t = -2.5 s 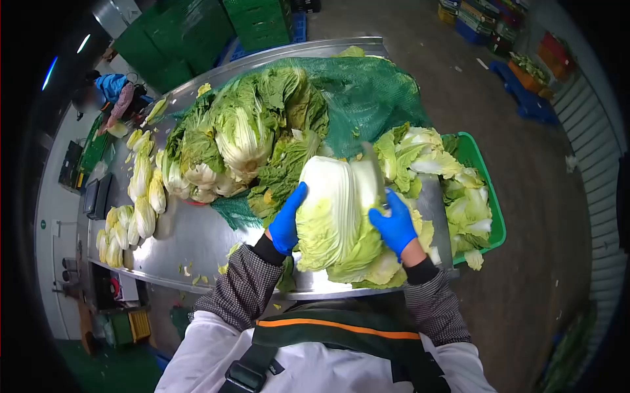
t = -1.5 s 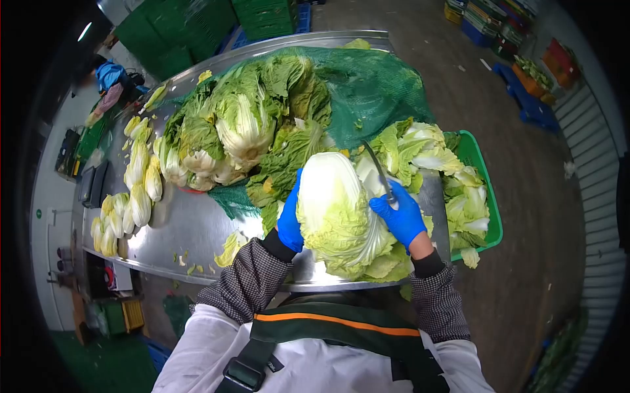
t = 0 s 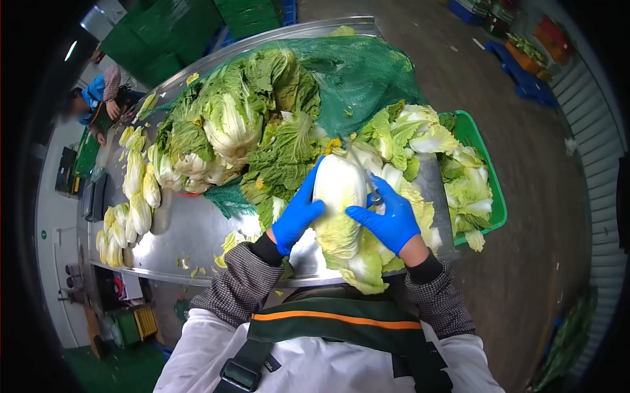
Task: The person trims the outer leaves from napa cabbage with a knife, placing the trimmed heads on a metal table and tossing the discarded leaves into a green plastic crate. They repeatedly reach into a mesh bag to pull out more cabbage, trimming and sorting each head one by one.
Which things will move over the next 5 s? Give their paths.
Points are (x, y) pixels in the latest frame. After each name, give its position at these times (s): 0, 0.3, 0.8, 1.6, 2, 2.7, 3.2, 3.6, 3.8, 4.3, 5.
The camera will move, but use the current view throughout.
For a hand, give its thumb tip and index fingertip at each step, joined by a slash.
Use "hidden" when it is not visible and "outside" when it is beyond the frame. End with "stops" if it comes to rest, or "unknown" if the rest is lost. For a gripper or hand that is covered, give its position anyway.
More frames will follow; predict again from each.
curved knife: (364, 175) (346, 173) (370, 167) (357, 229) (331, 155) (300, 166) (314, 187) (292, 224) (317, 221) (433, 145) (253, 92)
napa cabbage head: (339, 204) (331, 209) (331, 216) (310, 183) (324, 195) (304, 208) (230, 220) (143, 172) (136, 154) stops
left hand: (325, 197)/(331, 165) (328, 208)/(313, 171) (316, 201)/(324, 184) (260, 170)/(282, 159) (273, 168)/(311, 167) (241, 183)/(281, 181) (187, 209)/(202, 197) (128, 166)/(144, 156) (193, 139)/(200, 130) (213, 140)/(218, 144) (221, 123)/(244, 124)
right hand: (351, 212)/(368, 175) (342, 217)/(354, 177) (364, 215)/(364, 186) (342, 241)/(343, 223) (322, 196)/(334, 173) (296, 210)/(311, 175) (311, 206)/(324, 178) (301, 245)/(308, 212) (331, 232)/(334, 202) (437, 162)/(445, 146) (243, 108)/(262, 89)

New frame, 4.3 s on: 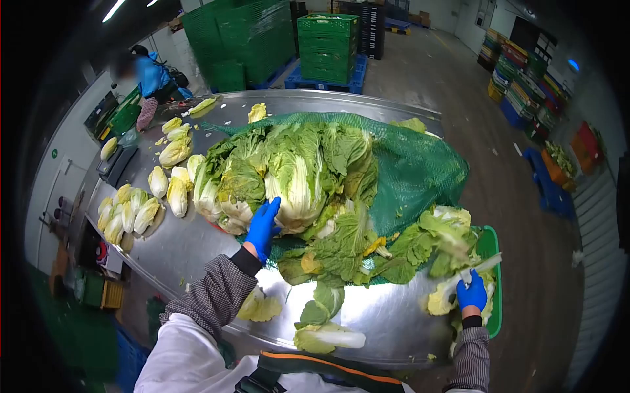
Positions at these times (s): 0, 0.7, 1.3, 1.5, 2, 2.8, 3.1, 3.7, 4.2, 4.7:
curved knife: (463, 267) (334, 176) (427, 289) (410, 303) (393, 310) (398, 303) (425, 324) (394, 312) (399, 319) (401, 318)
large napa cabbage head: (295, 182) (307, 188) (363, 295) (366, 305) (369, 300) (363, 309) (372, 328) (357, 309) (358, 311) (360, 306)
left hand: (275, 203)/(275, 203) (295, 196)/(312, 202) (377, 367)/(390, 340) (353, 324)/(372, 275) (357, 316)/(358, 270) (354, 299)/(352, 284) (406, 276)/(416, 249) (370, 303)/(371, 274) (359, 277)/(358, 267) (341, 273)/(343, 247)
right hand: (460, 283)/(472, 270) (322, 190)/(341, 174) (415, 304)/(418, 297) (403, 320)/(407, 307) (389, 328)/(390, 326) (388, 321)/(401, 314) (409, 328)/(415, 323) (378, 324)/(390, 322) (382, 332)/(390, 329) (383, 336)/(390, 332)

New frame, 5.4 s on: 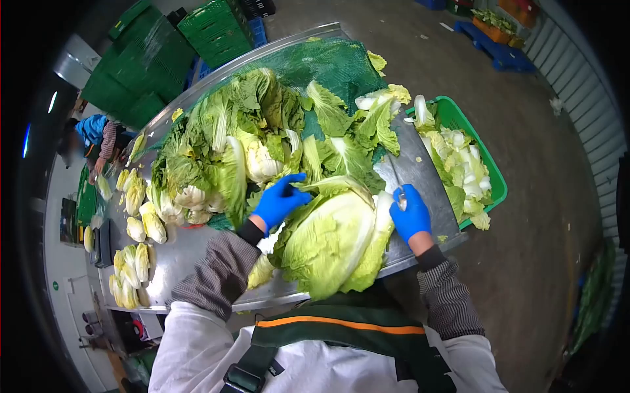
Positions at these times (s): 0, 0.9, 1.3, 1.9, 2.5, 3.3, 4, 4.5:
curved knife: (397, 179) (354, 154) (330, 162) (335, 186) (321, 173) (306, 171) (311, 160) (348, 170)
large napa cabbage head: (325, 236) (314, 204) (301, 204) (291, 198) (299, 227) (301, 214) (293, 210) (295, 223)
left hand: (306, 197)/(303, 178) (282, 186)/(309, 178) (272, 191)/(286, 170) (276, 190)/(271, 174) (266, 198)/(295, 192) (289, 196)/(286, 177) (249, 178)/(285, 165) (263, 199)/(292, 191)
right hand: (393, 205)/(397, 194) (344, 199)/(359, 170) (320, 200)/(338, 177) (316, 205)/(333, 182) (320, 213)/(327, 191) (312, 212)/(324, 170) (312, 205)/(323, 183) (342, 194)/(357, 176)

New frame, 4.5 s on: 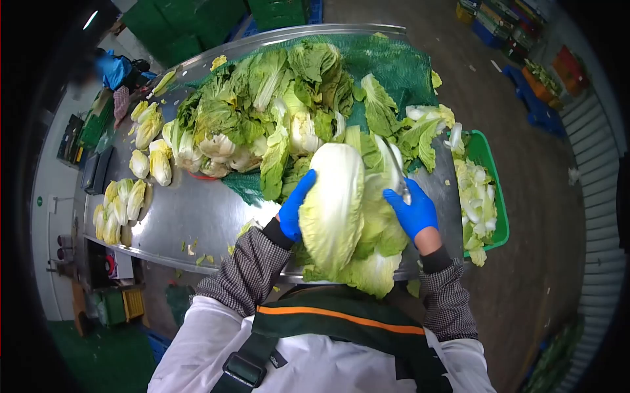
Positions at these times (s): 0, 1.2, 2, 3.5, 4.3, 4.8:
curved knife: (397, 172) (381, 150) (362, 163) (379, 160) (345, 147) (277, 158)
large napa cabbage head: (332, 206) (341, 201) (339, 213) (330, 215) (321, 197) (319, 176)
left hand: (310, 173)/(337, 174) (312, 151)/(356, 157) (326, 181)/(338, 178) (306, 183)/(320, 169) (281, 157)/(311, 155) (227, 176)/(264, 170)
right hand: (387, 193)/(401, 181) (370, 189)/(375, 169) (365, 205)/(370, 184) (382, 197)/(382, 179) (340, 185)/(360, 159) (338, 151)/(315, 149)

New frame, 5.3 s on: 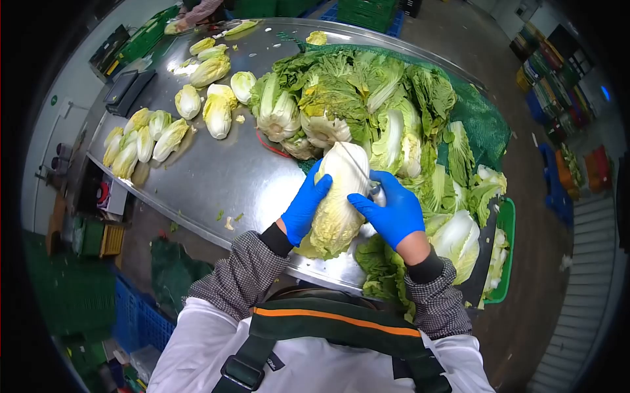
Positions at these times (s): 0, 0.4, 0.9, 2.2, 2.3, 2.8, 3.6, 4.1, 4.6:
curved knife: (359, 169) (366, 163) (416, 163) hidden hidden (518, 244) (487, 206) (456, 219) (448, 209)
large napa cabbage head: (337, 199) (337, 203) (315, 205) (194, 106) stops
leafy napa cabbage head: (429, 98) (429, 98) (429, 98) (429, 98) (429, 98) (429, 98) (457, 148) (429, 213) (425, 214)
left hand: (329, 176)/(336, 158) (334, 183)/(337, 160) (286, 161)/(316, 161) (385, 121)/(390, 122) (398, 122)/(400, 123) (461, 97)/(428, 73) (460, 166)/(466, 112) (431, 234)/(429, 186) (426, 233)/(427, 190)
right hand: (357, 196)/(374, 174) (365, 198)/(378, 180) (401, 195)/(404, 193) (423, 257)/(428, 250) (448, 254)/(452, 247) (513, 248)/(517, 243) (480, 223)/(480, 216) (454, 239)/(454, 228) (451, 223)/(451, 218)

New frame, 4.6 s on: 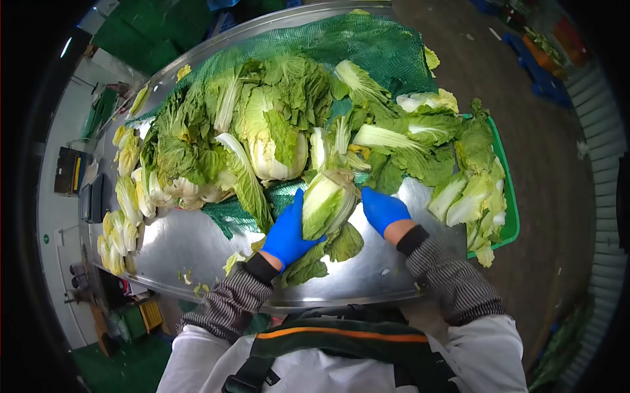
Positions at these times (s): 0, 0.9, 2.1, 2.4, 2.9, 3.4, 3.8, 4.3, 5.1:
curved knife: (356, 187) (372, 215) (343, 217) (331, 220) (389, 236) (335, 221) (361, 233) (341, 217) (330, 236)
leafy napa cabbage head: (325, 208) (329, 222) (309, 252) (316, 263) (292, 250) (317, 257) (323, 250) (318, 258) (313, 266)
left hand: (324, 236)/(299, 188) (247, 223)/(222, 193) (269, 237)/(309, 224) (304, 264)/(310, 221) (243, 230)/(294, 215) (308, 253)/(306, 218) (296, 242)/(300, 215) (278, 220)/(322, 212) (287, 244)/(320, 236)
right hand: (368, 202)/(367, 195) (354, 240)/(367, 230) (338, 269)/(361, 215) (324, 275)/(345, 221) (372, 259)/(387, 225) (328, 273)/(352, 221) (352, 255)/(367, 216) (331, 273)/(342, 232) (348, 275)/(345, 238)

